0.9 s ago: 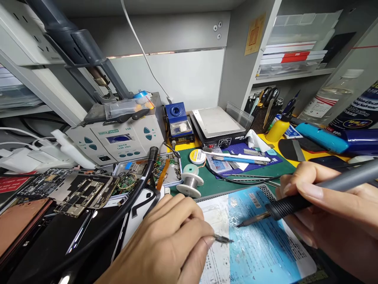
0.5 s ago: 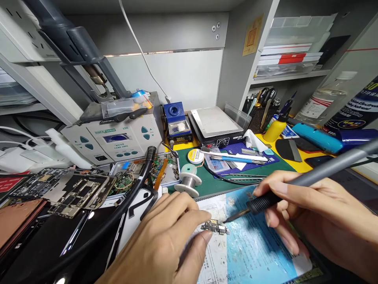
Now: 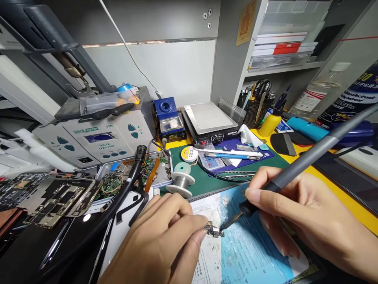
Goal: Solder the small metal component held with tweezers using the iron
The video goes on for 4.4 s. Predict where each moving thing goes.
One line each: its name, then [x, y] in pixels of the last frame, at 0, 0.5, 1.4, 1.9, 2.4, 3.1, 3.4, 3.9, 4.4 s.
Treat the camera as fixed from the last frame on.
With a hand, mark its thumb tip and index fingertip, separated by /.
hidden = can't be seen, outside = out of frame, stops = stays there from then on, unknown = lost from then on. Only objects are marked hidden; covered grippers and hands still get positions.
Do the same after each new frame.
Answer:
grey soldering iron: [292, 171] [289, 171] [289, 171] [289, 171] [290, 172] [281, 171] [285, 171] stops
left hand: [188, 225]/[204, 232] [208, 218]/[208, 223] [190, 224]/[203, 239] unknown
right hand: [243, 199]/[268, 223] [242, 207]/[270, 233] [244, 206]/[261, 217] [243, 205]/[260, 213] [244, 206]/[260, 211] [248, 190]/[264, 203] [243, 203]/[260, 211] [244, 202]/[259, 210] [243, 201]/[259, 206]

